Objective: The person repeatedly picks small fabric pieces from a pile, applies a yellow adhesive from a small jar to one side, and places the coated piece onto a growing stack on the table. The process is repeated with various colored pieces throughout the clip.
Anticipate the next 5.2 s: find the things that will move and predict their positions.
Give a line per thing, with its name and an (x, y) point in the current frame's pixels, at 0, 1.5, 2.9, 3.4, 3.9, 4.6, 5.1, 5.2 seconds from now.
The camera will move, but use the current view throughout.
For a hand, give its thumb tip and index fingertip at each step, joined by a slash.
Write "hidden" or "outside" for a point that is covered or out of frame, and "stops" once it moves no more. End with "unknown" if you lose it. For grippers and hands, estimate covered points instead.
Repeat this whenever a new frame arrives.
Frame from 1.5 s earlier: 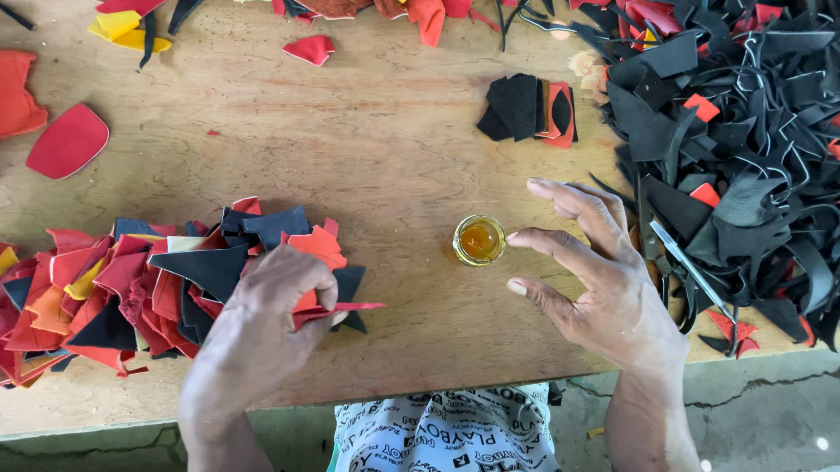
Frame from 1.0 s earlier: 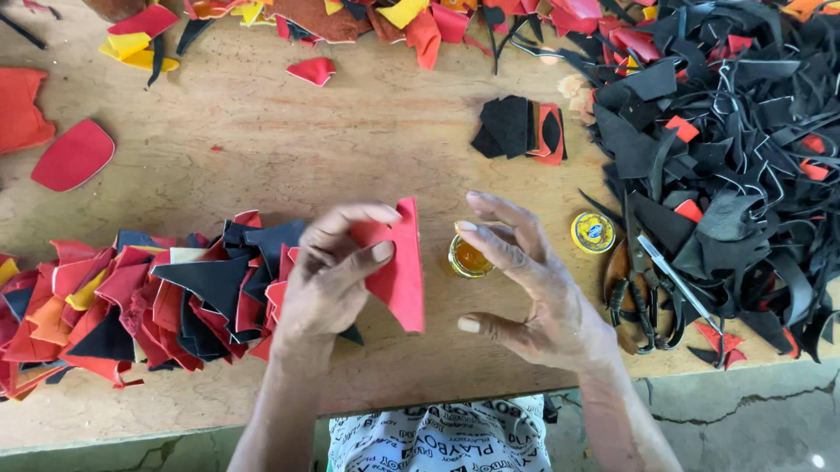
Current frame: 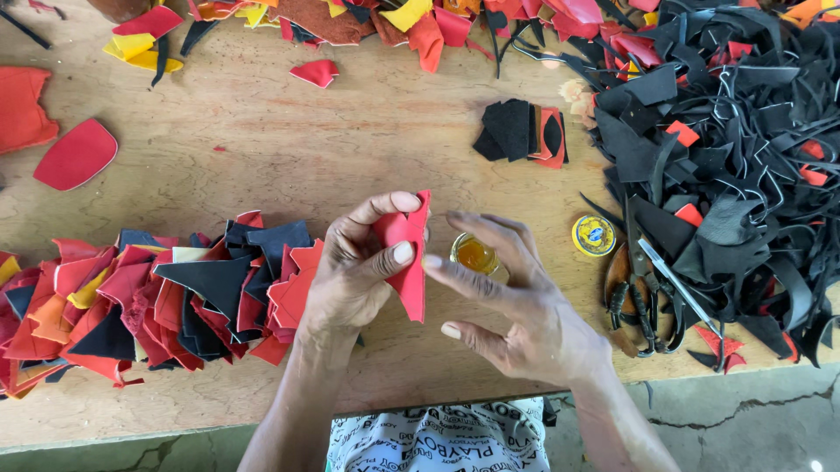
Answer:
red leather piece: (407, 253) (423, 261) (469, 118) (457, 153) (485, 140) (493, 126) stops
left hand: (411, 250)/(410, 201) (427, 259)/(430, 215) (425, 165)/(427, 157) (430, 146)/(427, 132) (467, 138)/(472, 120) (493, 134)/(472, 121) (495, 141)/(478, 129) (495, 142)/(479, 127)
right hand: (446, 337)/(431, 268) (489, 277)/(446, 247) (517, 303)/(512, 279) (512, 306)/(509, 281) (517, 300)/(510, 276) (517, 297)/(513, 270) stops

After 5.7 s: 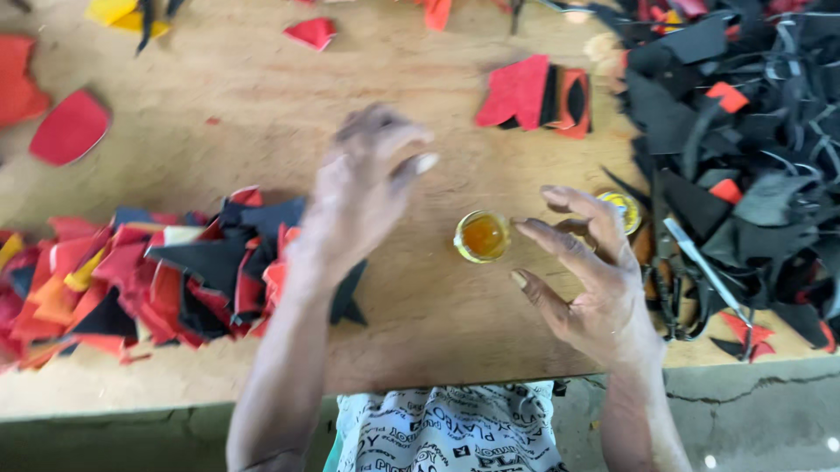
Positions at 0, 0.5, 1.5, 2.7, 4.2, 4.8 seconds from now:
small black triangular leather piece: (349, 281) (349, 281) (384, 229) (441, 227) (453, 245) (442, 227)
left hand: (424, 163)/(420, 144) (338, 286)/(338, 256) (373, 232)/(377, 210) (424, 245)/(435, 194) (435, 264)/(451, 208) (429, 249)/(436, 196)
right hand: (516, 276)/(519, 226) (494, 290)/(474, 237) (507, 292)/(503, 252) (458, 315)/(451, 240) (501, 235)/(488, 192) (492, 261)/(454, 254)

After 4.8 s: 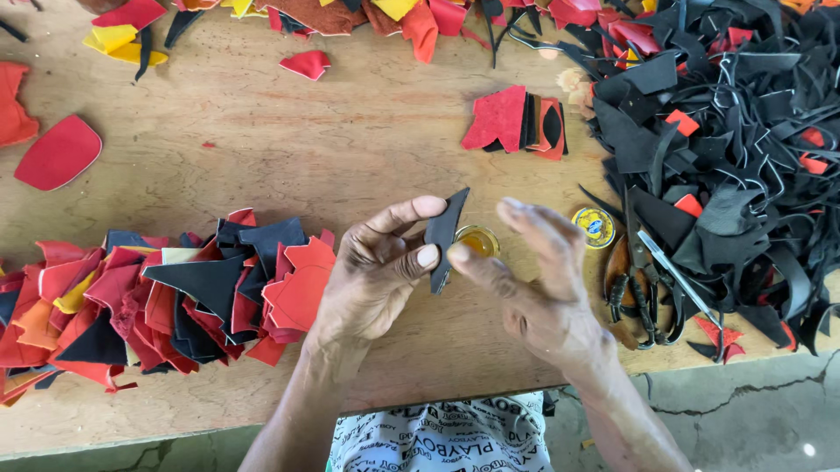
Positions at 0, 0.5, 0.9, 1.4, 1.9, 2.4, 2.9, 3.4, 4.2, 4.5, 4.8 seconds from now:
small black triangular leather piece: (444, 236) (438, 229) (461, 252) (464, 166) (498, 118) stops
orange-red jagged leather piece: (299, 283) (299, 283) (299, 283) (299, 283) (299, 283) (299, 283) (299, 283) (299, 283) (317, 283) (336, 265) (339, 252)
left hand: (432, 258)/(436, 209) (429, 251)/(431, 203) (446, 272)/(454, 212) (454, 193)/(463, 170) (494, 130)/(492, 110) (498, 129)/(497, 110) (494, 133)/(490, 117) (465, 137)/(467, 106) (315, 263)/(321, 236) (325, 249)/(335, 235) (330, 231)/(337, 224)
right hand: (488, 269)/(457, 261) (482, 286)/(437, 285) (526, 222)/(497, 190) (503, 287)/(486, 260) (524, 253)/(523, 213) (537, 173)/(597, 97) (542, 161)/(590, 95) (528, 187)/(548, 115) (489, 287)/(466, 234) (487, 286)/(470, 239) (503, 289)/(485, 248)

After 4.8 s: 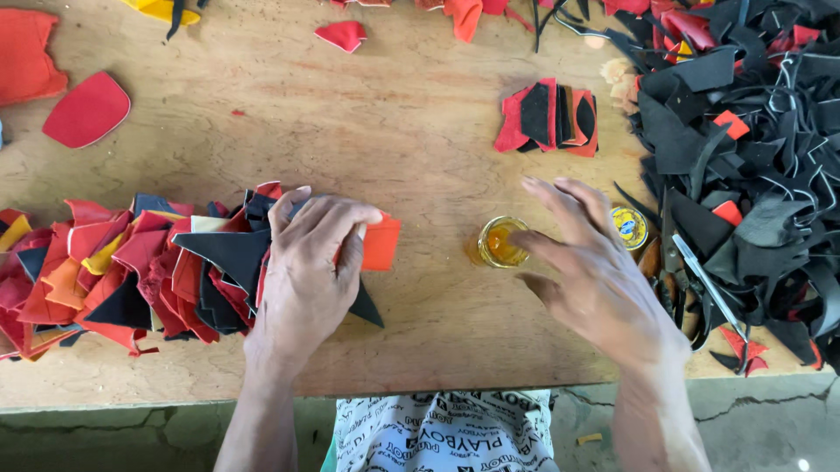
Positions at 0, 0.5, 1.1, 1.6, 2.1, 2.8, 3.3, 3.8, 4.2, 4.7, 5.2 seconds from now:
orange-red jagged leather piece: (371, 244) (375, 239) (398, 246) (391, 225) (394, 217) (417, 237) (429, 185) (484, 128) (525, 109) (515, 113) (515, 111)
left hand: (363, 222)/(372, 215) (382, 232)/(368, 203) (399, 254)/(391, 203) (391, 230)/(382, 181) (395, 220)/(384, 173) (418, 245)/(410, 195) (434, 196)/(431, 168) (457, 160)/(484, 140) (499, 186)/(504, 139) (515, 134)/(507, 100) (506, 139)/(510, 94)
right hand: (532, 293)/(517, 249) (539, 281)/(584, 230) (436, 326)/(435, 210) (434, 324)/(414, 246) (437, 318)/(402, 290) (477, 244)/(448, 194) (504, 278)/(508, 223) (552, 217)/(592, 151) (555, 212)/(592, 146) (559, 213)/(594, 149) (555, 221)/(590, 155)

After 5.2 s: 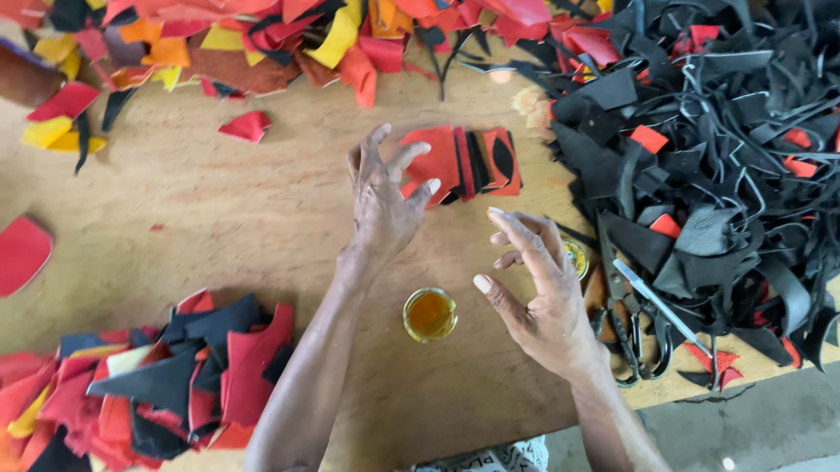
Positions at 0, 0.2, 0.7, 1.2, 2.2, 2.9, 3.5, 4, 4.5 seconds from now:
pointed black leather piece: (274, 431) (274, 431) (274, 431) (274, 431) (314, 360) (286, 331) (306, 369) (307, 398) (303, 375)
left hand: (433, 186)/(423, 145) (404, 212)/(394, 173) (295, 340)/(288, 323) (282, 359)/(285, 342) (313, 323)/(314, 322) (317, 319)/(294, 288) (325, 359)/(317, 295) (322, 375)/(326, 306) (319, 357)/(316, 289)
right hand: (477, 278)/(492, 212) (460, 303)/(464, 238) (380, 366)/(355, 317) (346, 394)/(307, 352) (443, 343)/(420, 312) (429, 370)/(407, 326) (389, 399)/(373, 319) (380, 414)/(349, 323) (379, 411)/(334, 355)

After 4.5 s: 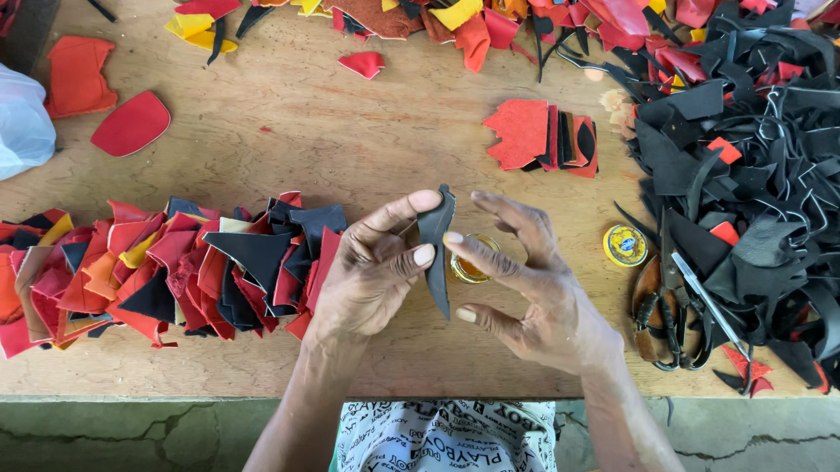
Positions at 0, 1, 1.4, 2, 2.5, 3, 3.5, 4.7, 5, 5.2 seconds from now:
pointed black leather piece: (436, 246) (424, 226) (436, 243) (446, 259) (429, 226) (415, 216) (481, 177) (517, 138) stops
left hand: (424, 257)/(431, 199) (424, 240)/(413, 184) (433, 253)/(432, 196) (443, 271)/(447, 211) (428, 238)/(422, 183) (417, 226)/(384, 155) (477, 205)/(485, 182) (512, 152)/(512, 124) (508, 158)/(510, 131) (505, 148)/(509, 124)
right hand: (461, 321)/(452, 246) (465, 293)/(429, 285) (499, 261)/(452, 231) (512, 231)/(478, 194) (474, 288)/(434, 271) (480, 327)/(437, 315) (513, 258)/(503, 223) (529, 239)/(537, 194) stops

